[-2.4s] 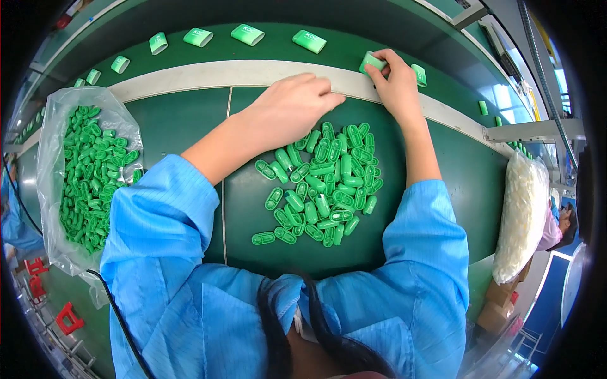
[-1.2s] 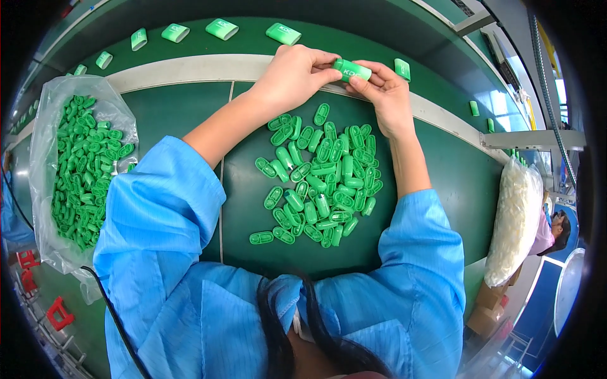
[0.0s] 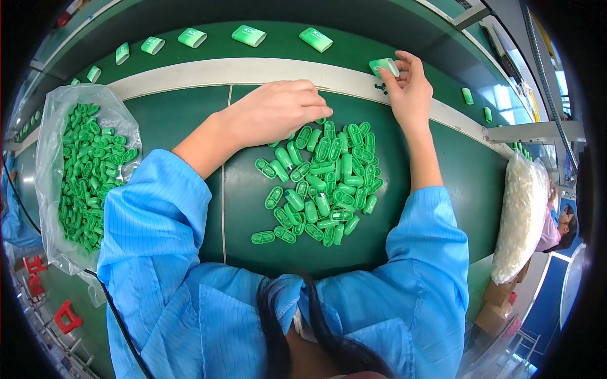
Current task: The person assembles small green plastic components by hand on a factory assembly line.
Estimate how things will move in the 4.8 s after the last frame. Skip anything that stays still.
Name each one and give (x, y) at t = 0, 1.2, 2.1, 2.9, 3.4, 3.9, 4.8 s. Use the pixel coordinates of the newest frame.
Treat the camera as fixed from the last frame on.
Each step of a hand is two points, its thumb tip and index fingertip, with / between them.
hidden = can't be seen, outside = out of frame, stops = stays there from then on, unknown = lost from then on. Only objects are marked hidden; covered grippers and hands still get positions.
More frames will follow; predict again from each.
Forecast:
green printed plastic shell: (384, 67) (350, 78) (362, 61) (314, 29) stops
green printed plastic shell: (468, 96) (468, 96) (468, 96) (468, 96) (468, 96) (420, 58) (346, 61)
green oval plastic cap: hidden hidden hidden (291, 102) (325, 56) (328, 55) (331, 56)
pile of green oval caps: (324, 184) (324, 184) (324, 184) (334, 160) (331, 155) stops
left hand: (303, 117)/(327, 115) (335, 81)/(331, 67) (351, 62)/(348, 52) (290, 112)/(293, 98) (326, 55)/(332, 45) (329, 61)/(332, 55) (328, 64)/(326, 49)
right hand: (385, 69)/(396, 59) (355, 85)/(353, 72) (362, 69)/(365, 55) (277, 214)/(257, 194) (366, 95)/(364, 86) (412, 61)/(420, 46) (346, 69)/(346, 54)

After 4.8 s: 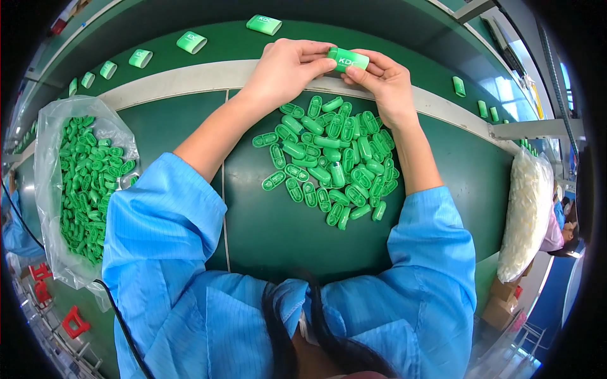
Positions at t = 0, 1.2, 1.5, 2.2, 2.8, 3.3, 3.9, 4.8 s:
green printed plastic shell: (350, 62) (307, 32) stops
green printed plastic shell: (459, 86) (459, 86) (445, 74) (438, 74) (353, 64) (344, 68) (325, 37) (237, 33)
green printed plastic shell: (482, 109) (482, 109) (482, 109) (482, 109) (482, 109) (482, 109) (482, 109) (367, 68)
green oval plastic cap: hidden hidden (315, 102) (323, 59) (328, 59) hidden hidden hidden
green oval plastic cap: hidden hidden hidden hidden hidden hidden (291, 110) (301, 90)
left hand: (331, 64)/(328, 48) (315, 66)/(302, 63) (319, 106)/(313, 94) (323, 60)/(327, 50) (327, 67)/(326, 55) (327, 75)/(329, 52) (314, 36)/(309, 25) (299, 101)/(311, 84)
right hand: (349, 69)/(349, 53) (384, 55)/(382, 50) (440, 73)/(444, 64) (431, 70)/(438, 59) (347, 72)/(348, 60) (345, 78)/(344, 62) (402, 62)/(401, 56) (347, 69)/(357, 63)

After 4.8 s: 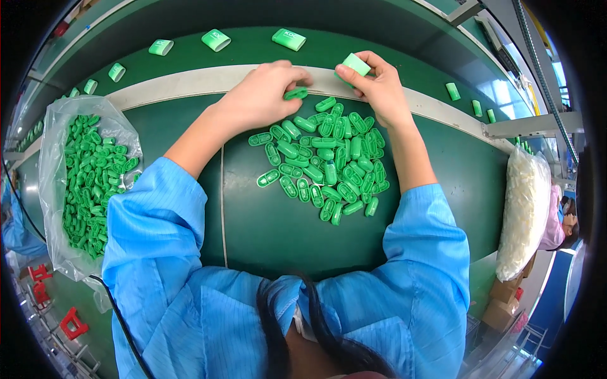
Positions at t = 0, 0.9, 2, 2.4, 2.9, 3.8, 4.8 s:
green printed plastic shell: (353, 68) (340, 72) (293, 39) stops
green printed plastic shell: (452, 91) (452, 91) (431, 79) (363, 67) (342, 73) (334, 54) (284, 38)
green printed plastic shell: (477, 108) (477, 108) (477, 108) (477, 108) (477, 108) (477, 108) (344, 71)
green oval plastic cap: (296, 93) (329, 67) hidden hidden hidden hidden hidden
green oval plastic cap: hidden hidden hidden hidden (331, 103) (331, 103) (321, 63)
left hand: (293, 102)/(304, 86) (327, 77)/(327, 63) (311, 89)/(343, 86) (326, 77)/(331, 60) (323, 76)/(324, 65) (325, 55)/(322, 46) (325, 68)/(328, 56)
right hand: (338, 71)/(349, 65) (342, 79)/(345, 67) (426, 78)/(435, 66) (368, 65)/(361, 61) (346, 77)/(342, 66) (353, 61)/(357, 52) (348, 75)/(346, 65)

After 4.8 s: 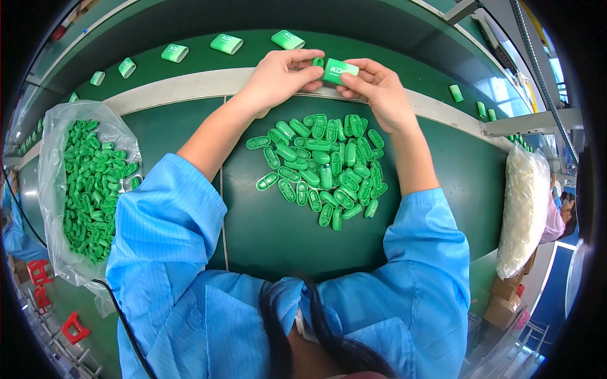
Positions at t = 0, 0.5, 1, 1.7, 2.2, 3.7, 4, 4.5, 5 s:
green printed plastic shell: (340, 72) (334, 76) (332, 75) (330, 78) (313, 40) (274, 33) stops
green printed plastic shell: (456, 93) (456, 93) (456, 93) (456, 93) (456, 93) (340, 60) (343, 66) (336, 66) (339, 57)
left hand: (321, 69)/(324, 56) (319, 73)/(323, 57) (323, 78)/(324, 61) (319, 89)/(314, 64) (306, 34)/(304, 23) (317, 60)/(322, 54) (321, 68)/(322, 59) (325, 76)/(322, 60) (322, 62)/(319, 46)
right hand: (345, 76)/(342, 66) (341, 80)/(339, 67) (342, 83)/(341, 67) (336, 86)/(338, 69) (362, 60)/(365, 49) (340, 67)/(337, 58) (337, 74)/(334, 62) (338, 78)/(336, 63) (336, 71)/(338, 55)

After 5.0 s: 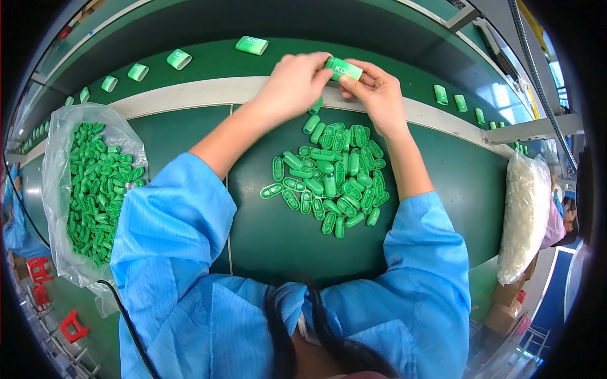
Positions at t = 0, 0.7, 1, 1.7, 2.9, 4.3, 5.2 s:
green printed plastic shell: (344, 70) (176, 65) stops
green printed plastic shell: (440, 95) (435, 89) (375, 79) (341, 83) (250, 57) stops
green printed plastic shell: (460, 102) (460, 102) (460, 102) (460, 102) (429, 85) (331, 92) (345, 79)
green oval plastic cap: (316, 105) (315, 107) (320, 75) (328, 75) hidden hidden hidden
green oval plastic cap: (311, 124) (311, 124) (311, 124) (311, 124) (309, 127) (327, 79) (329, 69)
left hand: (328, 72)/(324, 56) (305, 105)/(323, 99) (317, 83)/(316, 66) (328, 84)/(324, 69) (299, 125)/(322, 119) (329, 87)/(323, 76) (324, 78)/(329, 74)
right hand: (341, 82)/(343, 66) (428, 89)/(439, 78) (367, 77)/(366, 74) (341, 89)/(341, 73) (423, 85)/(435, 74) (343, 92)/(342, 79) (345, 78)/(345, 69)

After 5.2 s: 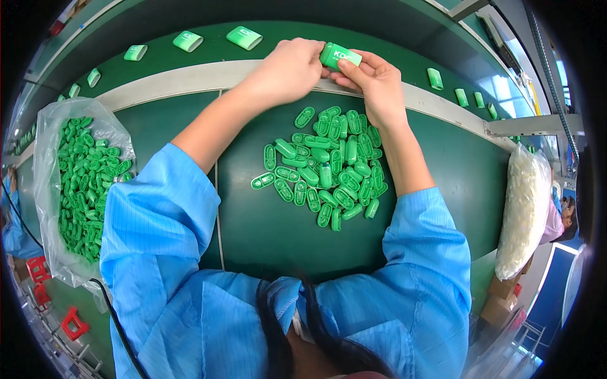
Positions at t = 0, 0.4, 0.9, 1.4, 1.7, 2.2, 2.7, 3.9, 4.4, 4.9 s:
green printed plastic shell: (341, 58) (340, 47) (293, 39) stops
green printed plastic shell: (434, 79) (434, 79) (427, 70) (362, 69) (347, 71) (341, 73) (338, 75) (295, 27) stops
green printed plastic shell: (461, 97) (461, 97) (461, 97) (461, 97) (461, 97) (461, 97) (461, 97) (461, 97) (400, 68) (346, 55)
green oval plastic cap: (304, 117) (304, 117) (306, 112) (321, 64) (324, 61) (327, 65) hidden hidden hidden hidden
green oval plastic cap: hidden hidden hidden hidden hidden hidden hidden (294, 91) (296, 76) (318, 47)
pile of green oval caps: (328, 165) (328, 165) (328, 165) (328, 165) (328, 165) (328, 165) (328, 165) (346, 138) (331, 147) (331, 147)
left hand: (320, 61)/(325, 57) (327, 40)/(322, 34) (306, 122)/(292, 113) (322, 70)/(330, 56) (324, 69)/(324, 52) (326, 73)/(323, 60) (327, 82)/(328, 57) (295, 95)/(275, 89) (297, 81)/(290, 68) (322, 55)/(322, 49)
right hand: (342, 61)/(343, 52) (354, 48)/(360, 40) (418, 63)/(432, 59) (355, 68)/(359, 58) (350, 70)/(346, 62) (342, 82)/(343, 65) (342, 83)/(342, 65) (288, 144)/(281, 131) (398, 62)/(408, 53) (351, 56)/(348, 45)

